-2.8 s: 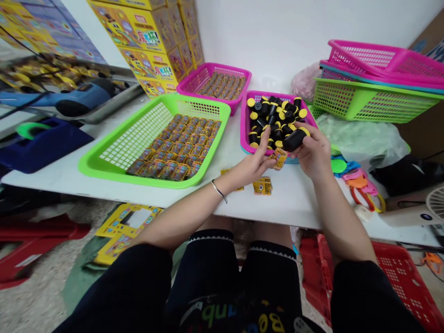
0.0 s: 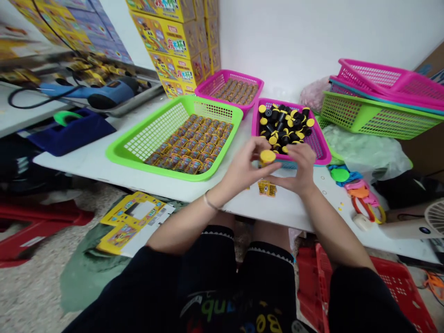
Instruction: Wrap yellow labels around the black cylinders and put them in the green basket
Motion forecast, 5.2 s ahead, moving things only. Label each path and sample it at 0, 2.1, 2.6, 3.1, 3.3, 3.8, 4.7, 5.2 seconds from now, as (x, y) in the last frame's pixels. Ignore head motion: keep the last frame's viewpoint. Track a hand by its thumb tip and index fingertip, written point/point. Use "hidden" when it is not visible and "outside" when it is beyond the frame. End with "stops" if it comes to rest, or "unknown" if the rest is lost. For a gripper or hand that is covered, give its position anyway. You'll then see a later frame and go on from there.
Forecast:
black cylinder with yellow cap: hidden (310, 138) (314, 133) (298, 147) (298, 148) (287, 154) (277, 156) (273, 155)
yellow printed label: hidden (272, 184) (288, 153) (284, 155) (283, 154) (278, 156) (274, 160) (271, 159)
left hand: (279, 169)/(268, 149) (270, 187)/(270, 190) (287, 159)/(288, 140) (285, 158)/(282, 131) (290, 158)/(277, 124) (288, 164)/(276, 132) (285, 166)/(279, 140) (283, 160)/(274, 134)
right hand: (273, 170)/(285, 153) (302, 140)/(307, 135) (316, 134)/(320, 123) (301, 146)/(299, 137) (296, 153)/(298, 141) (284, 153)/(295, 150) (270, 166)/(273, 153) (269, 167)/(272, 154)

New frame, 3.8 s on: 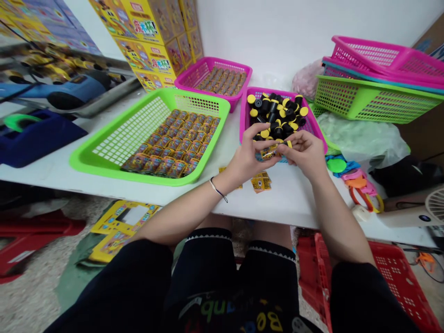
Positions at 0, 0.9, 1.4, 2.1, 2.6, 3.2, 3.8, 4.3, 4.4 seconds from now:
black cylinder with yellow cap: (279, 148) (269, 151) (264, 151) (263, 163) (111, 131) (117, 148) (122, 161) stops
yellow printed label: (269, 152) (266, 156) (262, 156) (187, 144) (109, 133) (117, 149) (122, 161) stops
black cylinder with yellow cap: hidden hidden hidden hidden hidden (286, 123) (289, 137) (297, 134) (303, 130)
yellow printed label: hidden hidden hidden hidden hidden hidden (260, 177) (267, 184) (273, 172)
left hand: (281, 160)/(266, 125) (278, 162)/(270, 134) (275, 155)/(264, 127) (280, 180)/(284, 143) (138, 142)/(128, 138) (133, 157)/(131, 152) (262, 192)/(271, 185) (264, 183)/(271, 183) (276, 172)/(279, 170)
right hand: (276, 147)/(288, 144) (262, 163)/(264, 148) (261, 164)/(262, 150) (261, 178)/(263, 168) (284, 136)/(286, 130) (280, 125)/(283, 117) (284, 138)/(282, 127) (290, 136)/(292, 121) (295, 132)/(302, 116)

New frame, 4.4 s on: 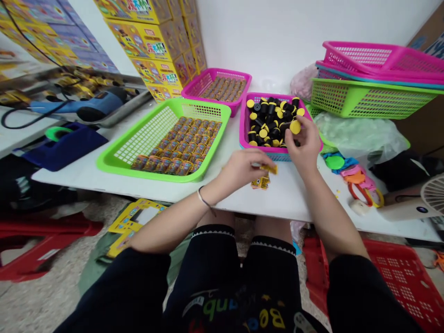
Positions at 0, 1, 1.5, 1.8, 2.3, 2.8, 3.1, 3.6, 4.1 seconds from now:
black cylinder with yellow cap: (296, 129) (283, 141) (278, 145) (276, 148) (267, 153) (263, 144) (263, 144) (255, 155) (257, 154)
yellow printed label: (269, 168) (269, 161) (269, 158) (266, 153) (261, 156) (261, 149) (261, 149) hidden hidden
right hand: (289, 131)/(295, 116) (291, 132)/(284, 131) (282, 142)/(278, 136) (276, 156)/(278, 138) (273, 157)/(273, 145) (271, 161)/(265, 141) (260, 162)/(260, 139) (253, 170)/(252, 156) (255, 169)/(248, 158)

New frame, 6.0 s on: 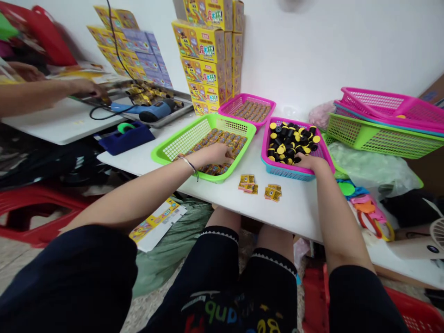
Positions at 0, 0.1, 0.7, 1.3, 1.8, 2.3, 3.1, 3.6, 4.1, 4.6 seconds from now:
black cylinder with yellow cap: hidden hidden (307, 156) (311, 151) (309, 155) (300, 157) (292, 167) (283, 162) (277, 168) (276, 170)
yellow printed label: hidden hidden (275, 189) (288, 178) (291, 168) (290, 166) (284, 172) (278, 164) (275, 172) hidden
left hand: (232, 162)/(232, 161) (233, 162)/(232, 159) (271, 201)/(278, 199) (288, 179)/(293, 176) (289, 168)/(285, 157) (285, 166)/(286, 151) (288, 169)/(285, 149) (288, 173)/(280, 141) (290, 178)/(295, 158) (281, 174)/(285, 154)
right hand: (288, 164)/(294, 158) (291, 164)/(294, 159) (297, 155)/(303, 147) (305, 155)/(310, 141) (314, 156)/(318, 137) (310, 155)/(300, 147) (298, 167)/(295, 159) (281, 172)/(285, 158) (275, 178)/(275, 168) (273, 183)/(271, 171)

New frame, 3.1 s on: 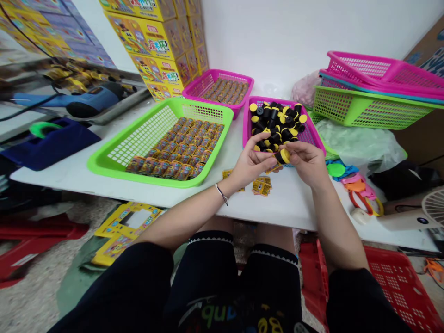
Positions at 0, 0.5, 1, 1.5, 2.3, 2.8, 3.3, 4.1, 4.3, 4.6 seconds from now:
black cylinder with yellow cap: (281, 157) (269, 152) (264, 160) (262, 161) (265, 164) (271, 173) (264, 161) (235, 152) (184, 136) hidden
yellow printed label: (273, 164) (264, 155) (261, 164) hidden hidden (269, 173) (262, 164) (231, 155) (183, 137) hidden
left hand: (277, 162)/(270, 135) (277, 166)/(263, 127) (280, 172)/(283, 145) (269, 166)/(271, 142) (278, 172)/(277, 145) (272, 181)/(277, 150) (280, 170)/(276, 166) (247, 160)/(239, 144) (200, 149)/(197, 139) (199, 159)/(199, 152)
right hand: (289, 158)/(283, 148) (269, 164)/(272, 148) (262, 172)/(261, 160) (260, 177)/(257, 164) (264, 182)/(262, 166) (271, 171)/(267, 170) (263, 179)/(260, 159) (281, 157)/(282, 141) (291, 142)/(292, 136) (273, 152)/(279, 136)

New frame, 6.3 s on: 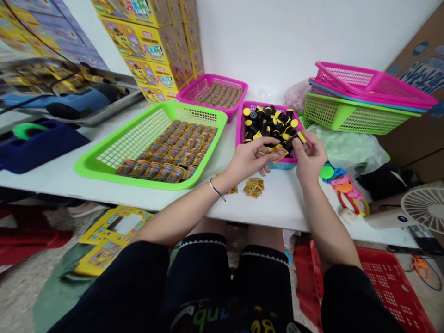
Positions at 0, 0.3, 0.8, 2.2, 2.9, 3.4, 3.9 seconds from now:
black cylinder with yellow cap: (294, 142) (289, 146) (280, 150) (264, 154) (258, 161) (260, 157) hidden
yellow printed label: (278, 153) (274, 167) (269, 160) (260, 158) (256, 165) (256, 160) hidden
left hand: (279, 156)/(277, 144) (268, 166)/(271, 142) (265, 161)/(268, 140) (273, 163)/(253, 128) (268, 167)/(260, 138) (269, 167)/(261, 154) (181, 153)/(178, 150)
right hand: (297, 141)/(300, 133) (297, 143)/(293, 137) (282, 151)/(284, 143) (260, 171)/(264, 150) (253, 176)/(254, 160) (261, 172)/(268, 156) (275, 148)/(275, 147)

